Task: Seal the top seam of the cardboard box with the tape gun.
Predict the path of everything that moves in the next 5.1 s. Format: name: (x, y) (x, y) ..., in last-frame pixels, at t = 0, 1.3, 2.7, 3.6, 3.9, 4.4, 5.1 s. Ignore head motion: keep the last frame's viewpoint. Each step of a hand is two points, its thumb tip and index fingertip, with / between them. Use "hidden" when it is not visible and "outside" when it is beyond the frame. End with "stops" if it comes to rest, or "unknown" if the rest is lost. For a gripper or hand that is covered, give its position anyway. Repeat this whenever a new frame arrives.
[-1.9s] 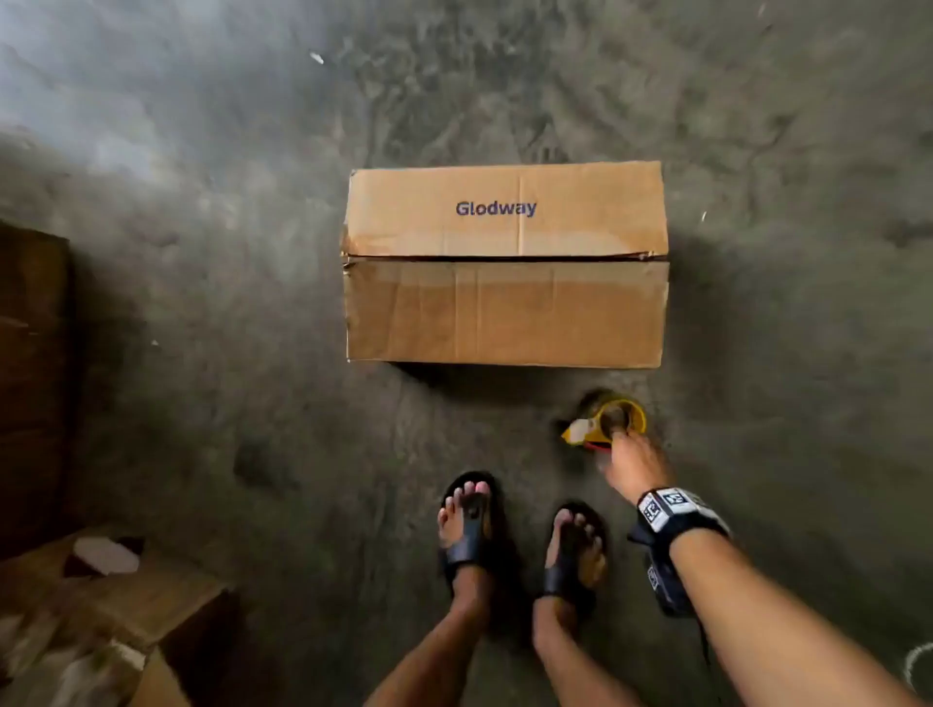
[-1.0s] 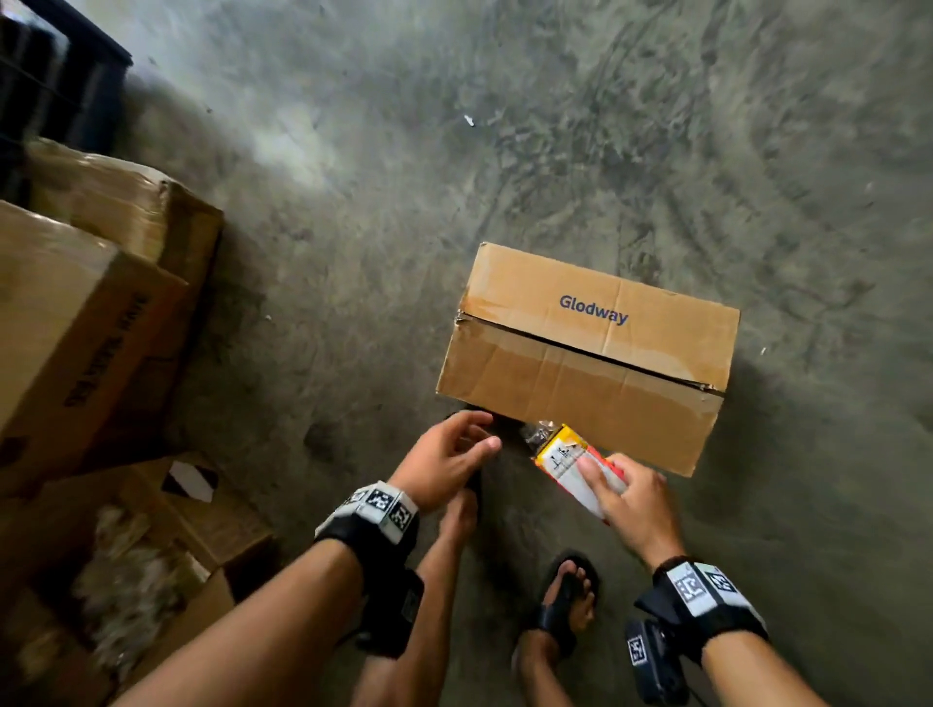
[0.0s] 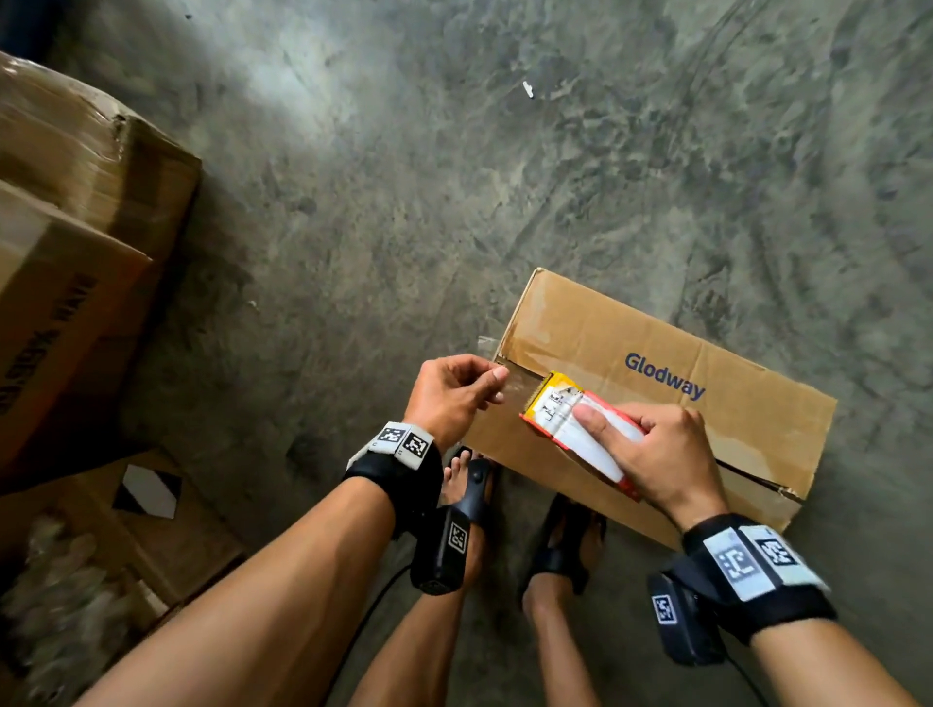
yellow and red tape gun: (583, 427) (594, 401) (594, 403) (680, 439) (670, 438) (666, 438) (750, 471)
left hand: (500, 369)/(498, 379) (466, 336)/(466, 343) (561, 372)/(559, 325) (553, 370)/(555, 330) (563, 375)/(557, 330) (619, 402)/(622, 360) (622, 402)/(625, 360)
right hand: (585, 408)/(598, 433) (586, 390)/(622, 412) (580, 381)/(616, 399) (671, 418)/(700, 436) (664, 421)/(692, 437) (660, 419)/(691, 432) (742, 455)/(774, 474)

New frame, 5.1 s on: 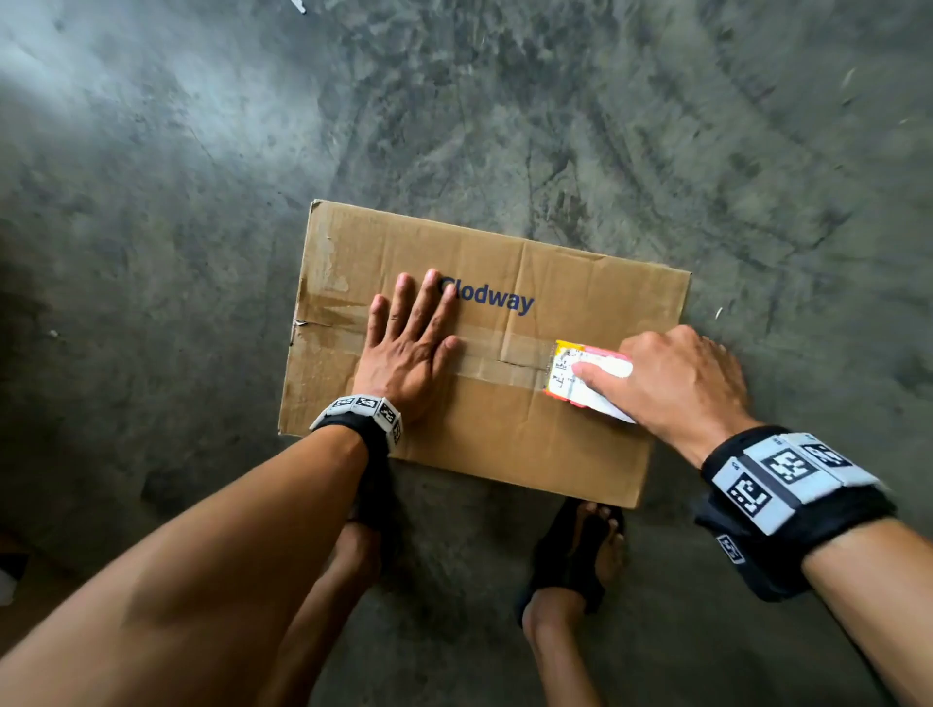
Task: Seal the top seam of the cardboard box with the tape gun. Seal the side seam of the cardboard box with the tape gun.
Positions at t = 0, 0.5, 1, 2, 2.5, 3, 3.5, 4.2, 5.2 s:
yellow and red tape gun: (595, 380) (595, 378) (600, 378) (688, 400) (690, 401) (792, 419) (702, 394) (736, 434) (731, 487)
left hand: (453, 338)/(446, 287) (457, 337)/(446, 286) (548, 352)/(540, 300) (553, 354)/(541, 299) (620, 366)/(616, 313) (625, 366)/(618, 313) (625, 366)/(620, 311) (687, 405)/(616, 315) (686, 394)/(690, 415)
right hand: (577, 363)/(627, 378) (581, 361)/(623, 366) (585, 359)/(627, 361) (679, 380)/(712, 387) (678, 380)/(712, 383) (776, 400)/(830, 425) (699, 375)/(720, 378) (740, 417)/(767, 430) (768, 460)/(763, 531)

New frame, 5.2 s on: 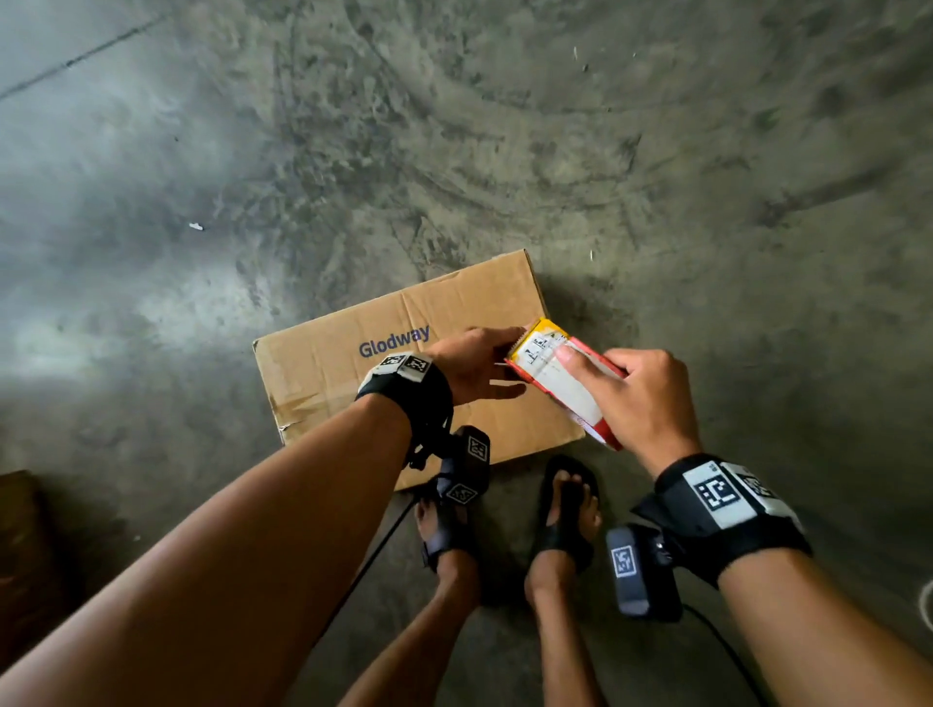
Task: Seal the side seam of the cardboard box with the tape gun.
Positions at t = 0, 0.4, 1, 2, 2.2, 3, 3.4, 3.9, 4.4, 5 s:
yellow and red tape gun: (563, 379) (559, 355) (531, 315) (532, 337) (530, 335) (531, 335) (533, 335) (534, 337) (535, 349) (542, 386)
left hand: (526, 335)/(537, 347) (517, 319)/(530, 322) (501, 275)/(505, 278) (504, 239)/(496, 247) (509, 243)/(500, 250) (518, 232)/(499, 271) (499, 277)/(507, 243) (507, 289)/(520, 259) (508, 291)/(525, 263) (510, 294)/(527, 263)
right hand: (565, 349)/(607, 396) (558, 322)/(582, 371) (532, 292)/(543, 332) (533, 312)/(544, 339) (533, 310)/(543, 336) (533, 308)/(543, 334) (534, 308)/(545, 341) (535, 310)/(547, 342) (536, 323)/(551, 353) (543, 357)/(562, 386)

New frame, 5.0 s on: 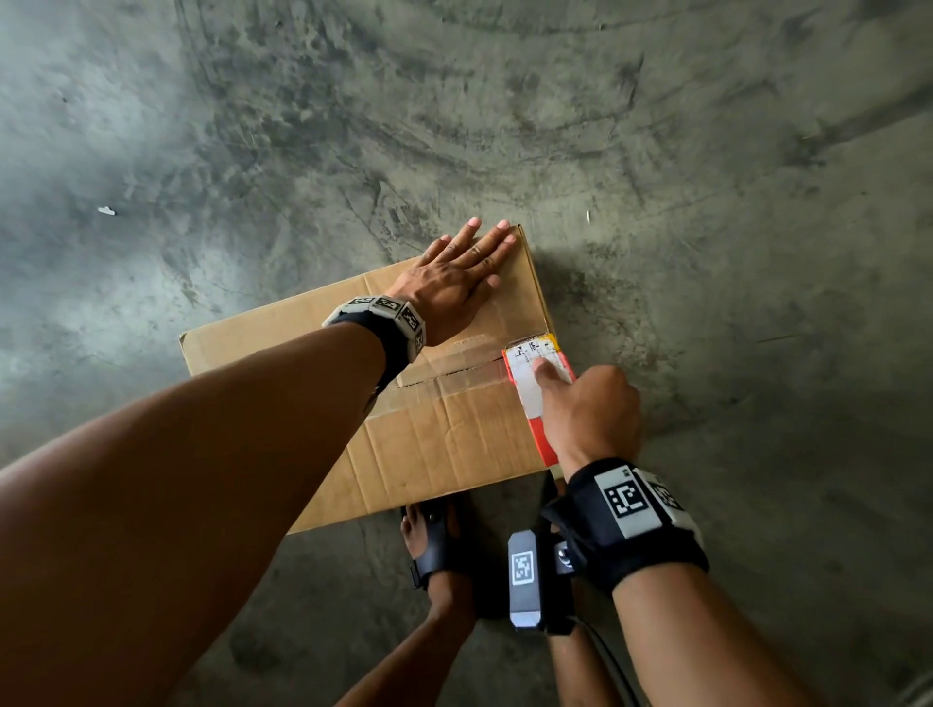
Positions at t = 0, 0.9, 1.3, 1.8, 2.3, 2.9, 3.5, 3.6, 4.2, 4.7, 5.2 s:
yellow and red tape gun: (541, 392) (542, 405) (561, 451) (560, 451) (562, 469) (577, 514) (582, 519) (586, 522) (589, 538) (585, 512) (618, 524)
left hand: (493, 276)/(512, 234) (526, 308)/(521, 250) (547, 331)/(520, 252) (560, 378)/(525, 293) (561, 381)/(524, 298) (557, 378)/(522, 299) (579, 420)/(553, 348) (579, 418)/(554, 347) (579, 418)/(554, 348) (583, 418)/(555, 347) (574, 484)/(554, 352)
right hand: (540, 357)/(565, 388) (546, 371)/(572, 395) (564, 414)/(581, 451) (556, 415)/(579, 443) (564, 435)/(584, 462) (582, 480)/(600, 508) (586, 483)/(604, 506) (590, 488)/(606, 510) (593, 507)/(611, 530) (588, 483)/(610, 505) (615, 498)/(640, 520)

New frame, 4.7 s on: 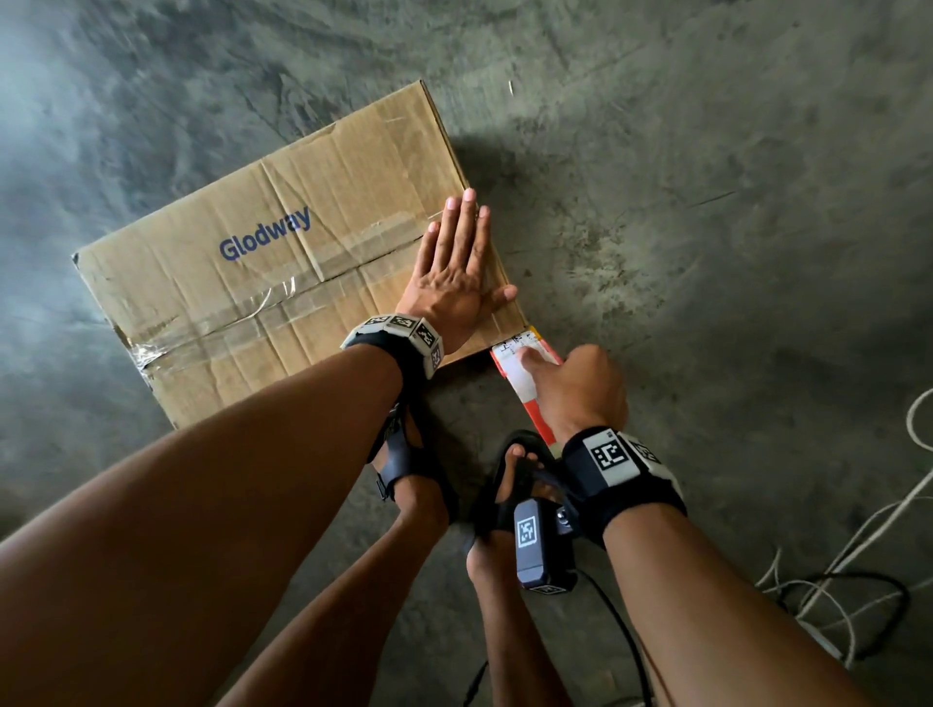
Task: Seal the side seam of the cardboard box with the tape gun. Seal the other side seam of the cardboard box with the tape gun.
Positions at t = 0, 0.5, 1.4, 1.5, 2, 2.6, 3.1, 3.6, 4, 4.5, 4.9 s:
yellow and red tape gun: (528, 380) (564, 392) (433, 439) (362, 452) outside (21, 463) (77, 413) (84, 409) (96, 382) (110, 375) (112, 373)
left hand: (514, 283)/(478, 212) (515, 356)/(477, 218) (372, 312)/(405, 356) (329, 338)/(359, 378) (22, 441)/(51, 438) (42, 389)/(48, 393) (97, 341)/(113, 343) (40, 218)/(51, 220) (65, 196)/(74, 202) (103, 212)/(111, 215) (126, 242)/(135, 235)
right hand: (526, 349)/(553, 372) (558, 365)/(587, 386) (422, 395)/(469, 452) (353, 409)/(399, 467) outside/(8, 540) outside/(69, 462) (48, 387)/(109, 419) (70, 381)/(110, 428) (79, 353)/(116, 393) (89, 347)/(130, 381) (90, 346)/(132, 375)

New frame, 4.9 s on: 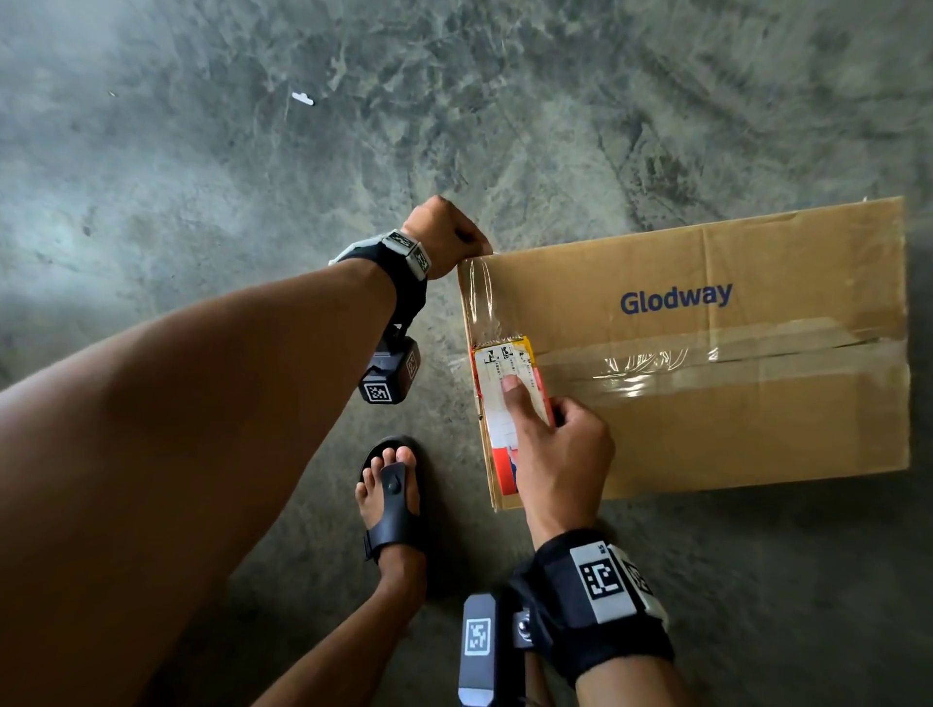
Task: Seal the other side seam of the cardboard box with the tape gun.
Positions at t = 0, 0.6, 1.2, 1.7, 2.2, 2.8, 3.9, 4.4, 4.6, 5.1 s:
yellow and red tape gun: (512, 407) (509, 406) (512, 407) (521, 508) (522, 506) (518, 501) (524, 501) (535, 556) (535, 559) (534, 547)
left hand: (478, 251)/(484, 246) (491, 247)/(496, 252) (500, 313)/(513, 261) (494, 319)/(512, 269) (495, 322)/(512, 270) (509, 338)/(514, 273) (532, 413)/(511, 319) (533, 413)/(510, 318) (534, 412)/(510, 319) (542, 456)/(516, 367)
right hand: (512, 375)/(515, 409) (508, 369)/(515, 412) (514, 371)/(525, 424) (519, 470)/(531, 515) (524, 471)/(531, 515) (518, 460)/(527, 505) (525, 470)/(534, 506) (531, 521)/(544, 556) (528, 517)/(546, 559) (533, 514)/(547, 546)

